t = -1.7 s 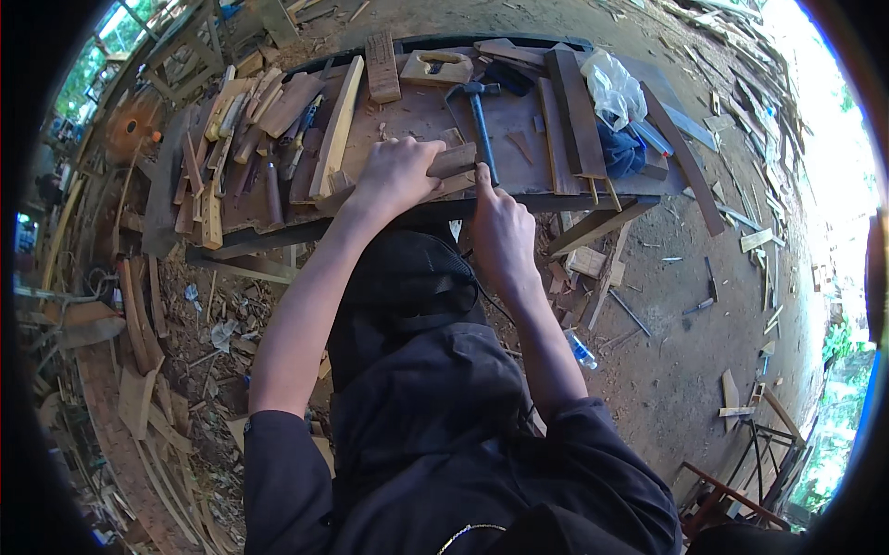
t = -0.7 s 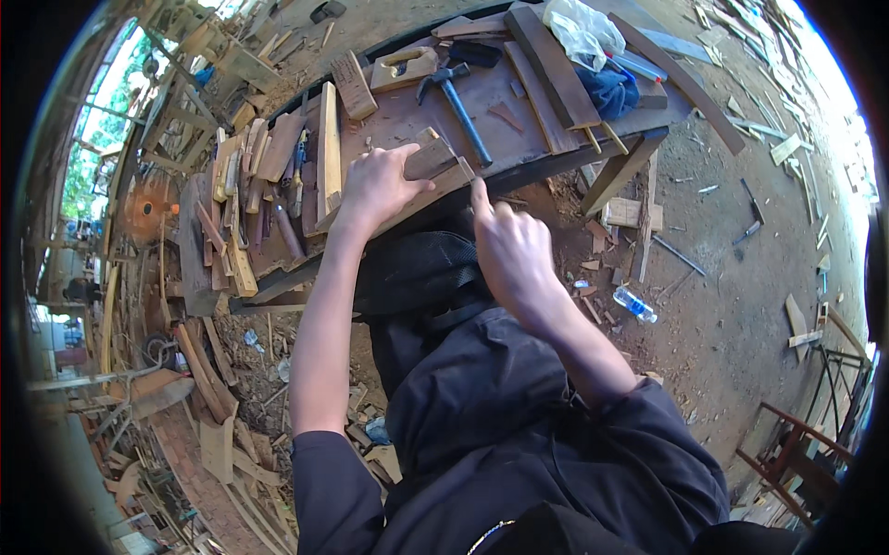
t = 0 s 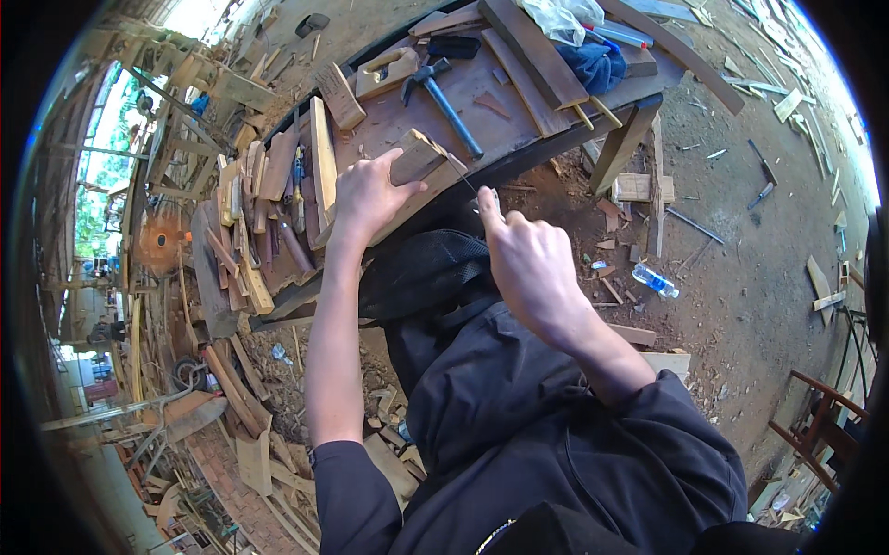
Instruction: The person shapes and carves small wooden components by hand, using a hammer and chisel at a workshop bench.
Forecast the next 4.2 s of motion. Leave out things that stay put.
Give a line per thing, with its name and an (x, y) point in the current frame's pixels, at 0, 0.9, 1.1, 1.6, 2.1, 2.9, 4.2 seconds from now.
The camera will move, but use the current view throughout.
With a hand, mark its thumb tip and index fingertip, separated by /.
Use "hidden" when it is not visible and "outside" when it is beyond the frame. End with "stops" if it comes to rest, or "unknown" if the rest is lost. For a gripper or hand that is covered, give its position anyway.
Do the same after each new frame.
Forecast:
thin-bladed hand saw: (467, 182) (442, 153) (448, 158) (440, 153) (443, 165) (457, 160) (459, 166)
right hand: (501, 234)/(488, 185) (471, 204)/(471, 162) (480, 224)/(477, 183) (467, 194)/(464, 154) (479, 215)/(469, 169) (483, 217)/(475, 170) (494, 227)/(483, 180)

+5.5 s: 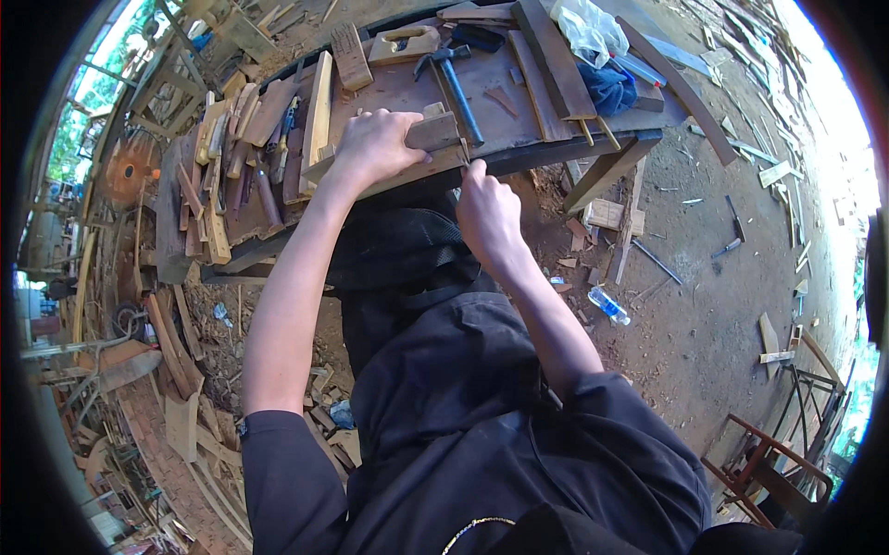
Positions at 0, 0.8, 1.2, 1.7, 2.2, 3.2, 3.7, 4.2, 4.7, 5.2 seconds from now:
wooden board assembly with end blocks: (389, 153) (386, 150) (385, 155) (388, 151) (392, 152) (392, 154) (390, 176) (397, 176) (398, 172) (414, 209)
thin-bladed hand saw: (464, 148) (463, 154) (466, 160) (476, 164) (466, 145) (472, 179) (491, 192) (464, 171) (466, 182) (474, 167)
left hand: (426, 157)/(422, 121) (427, 158)/(420, 122) (427, 158)/(419, 121) (429, 160)/(422, 124) (429, 156)/(426, 122) (429, 155)/(425, 121) (425, 169)/(416, 152) (430, 178)/(406, 172) (430, 175)/(408, 173) (438, 214)/(439, 200)
right hand: (472, 186)/(480, 191) (472, 188)/(481, 198) (473, 199)/(481, 207) (484, 207)/(495, 214) (474, 186)/(481, 185) (482, 237)/(490, 236) (517, 234)/(522, 236) (497, 231)/(504, 222) (506, 246)/(515, 236) (494, 230)/(504, 229)

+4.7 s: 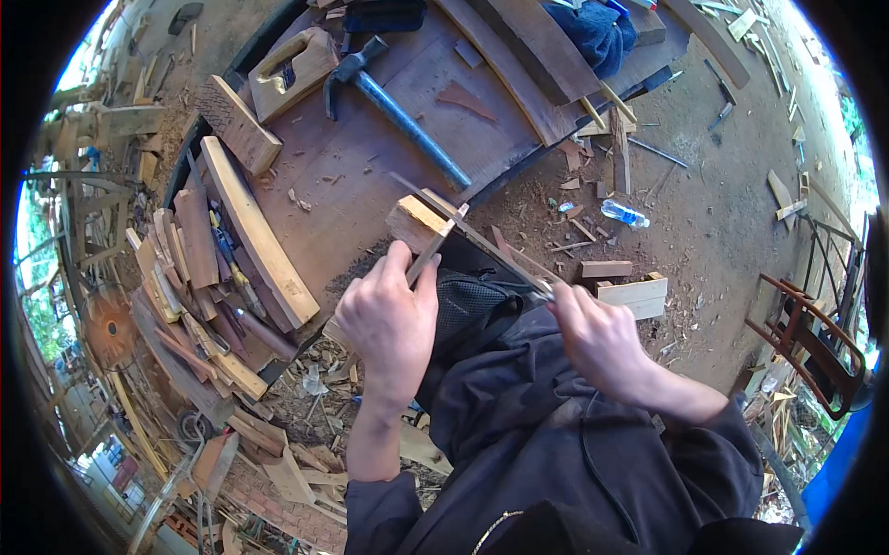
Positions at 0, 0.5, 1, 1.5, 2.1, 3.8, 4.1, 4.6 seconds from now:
wooden board assembly with end blocks: (394, 275) (433, 300) (404, 296) (350, 243) (343, 245) (331, 238) (344, 227) (333, 222)
thin-bladed hand saw: (472, 233) (470, 204) (395, 196) (456, 229) (420, 205) (386, 162) (436, 177) (462, 211)
left hand: (431, 258)/(405, 269) (458, 287)/(456, 283) (421, 297)/(411, 298) (380, 235)/(352, 231) (371, 233)/(342, 231) (312, 186)/(325, 209) (339, 180)/(353, 206) (313, 165)/(329, 187)
right hand: (548, 302)/(554, 287) (525, 277)/(535, 272) (485, 269)/(496, 247) (508, 290)/(523, 285) (481, 266)/(497, 262) (454, 237)/(467, 235) (474, 255)/(491, 256) (509, 273)/(520, 271)

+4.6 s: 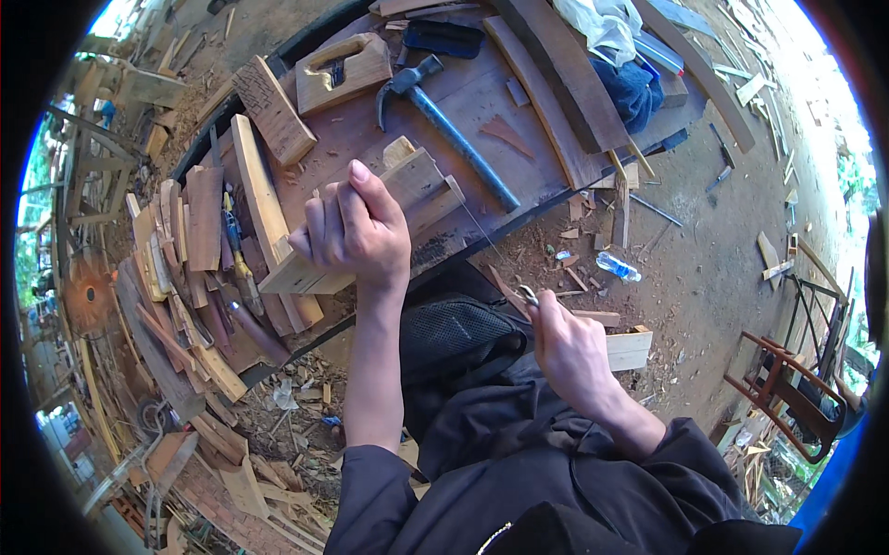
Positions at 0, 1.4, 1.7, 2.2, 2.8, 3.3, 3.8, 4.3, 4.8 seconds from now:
wooden board assembly with end blocks: (364, 225) (344, 203) (354, 207) (348, 212) (351, 214) (352, 209) (357, 210) (355, 210) (342, 195)
thin-bladed hand saw: (486, 237) (458, 199) (414, 142) (468, 204) (462, 203) (473, 225) (404, 137) (437, 176) (471, 213)
left hand: (357, 161)/(364, 189) (317, 123)/(331, 158) (333, 130)/(342, 161) (335, 139)/(347, 174) (331, 137)/(343, 173) (320, 134)/(334, 170) (322, 129)/(331, 163) (320, 132)/(331, 167) (306, 108)/(312, 135)
right hand: (524, 302)/(534, 301) (499, 264)/(513, 263) (466, 209)/(481, 209) (507, 266)/(518, 265) (497, 258)/(509, 259) (509, 288)/(519, 287) (445, 194)/(460, 194) (495, 252)/(501, 241) (519, 284)/(532, 282)

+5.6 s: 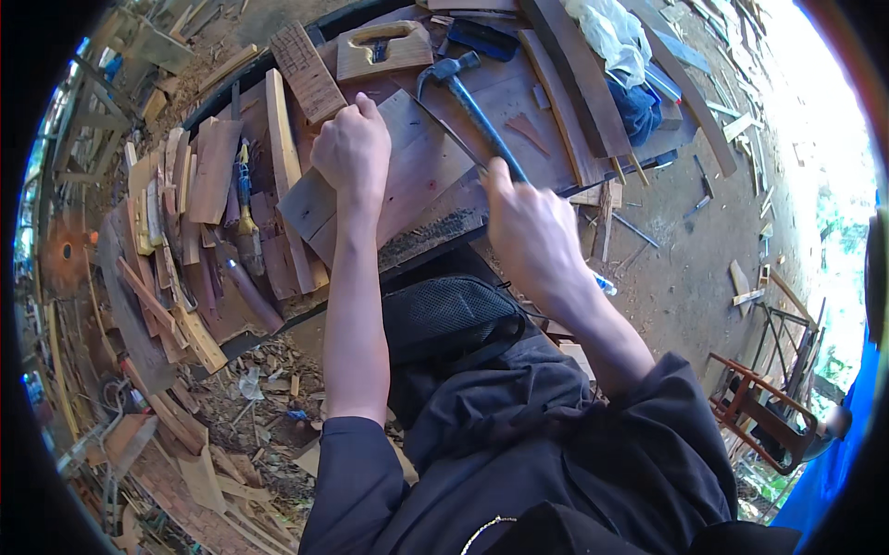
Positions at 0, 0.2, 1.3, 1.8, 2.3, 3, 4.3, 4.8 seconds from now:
thin-bladed hand saw: (453, 137) (433, 113) (468, 143) (422, 106) (466, 140) (463, 174) (433, 134) (435, 134)
left hand: (360, 95)/(357, 127) (362, 95)/(361, 126) (352, 90)/(349, 120) (352, 91)/(351, 118) (393, 96)/(385, 125) (366, 86)/(366, 121) stops
right hand: (502, 206)/(503, 192) (487, 181)/(488, 165) (534, 204)/(548, 211) (463, 152)/(479, 158) (496, 199)/(512, 205) (515, 245)/(531, 244) (482, 201)/(494, 202) (479, 195)/(483, 191)

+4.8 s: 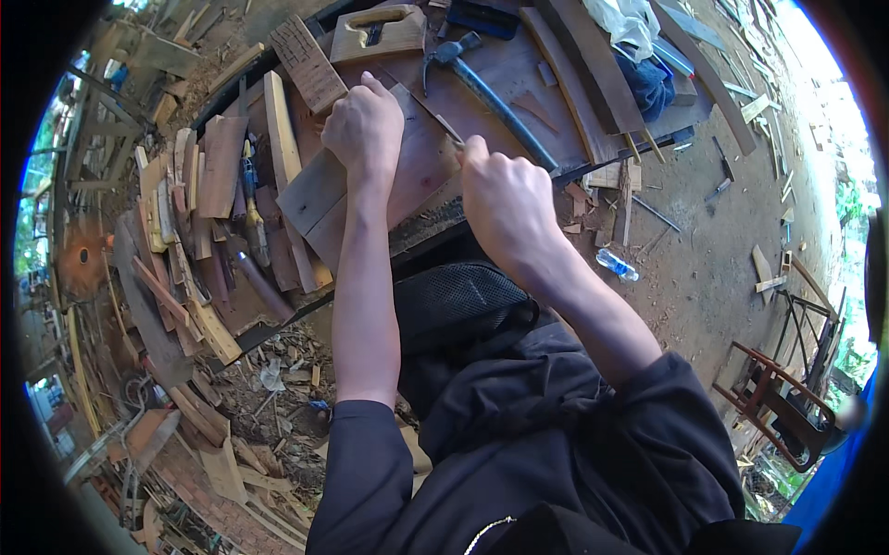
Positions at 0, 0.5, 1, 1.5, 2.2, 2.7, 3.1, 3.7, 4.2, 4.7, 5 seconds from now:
thin-bladed hand saw: (435, 117) (429, 119) (451, 134) (454, 140) (440, 120) (432, 114) (479, 155) (445, 137) (494, 167) (483, 161) (464, 146)
right hand: (484, 176)/(488, 172) (479, 182)/(475, 134) (499, 208)/(490, 161) (499, 218)/(494, 167) (487, 198)/(481, 158) (484, 200)/(480, 152) (548, 242)/(556, 212) (503, 208)/(510, 201) (539, 240)/(550, 242) (519, 216)/(533, 220) (502, 203)/(518, 209)

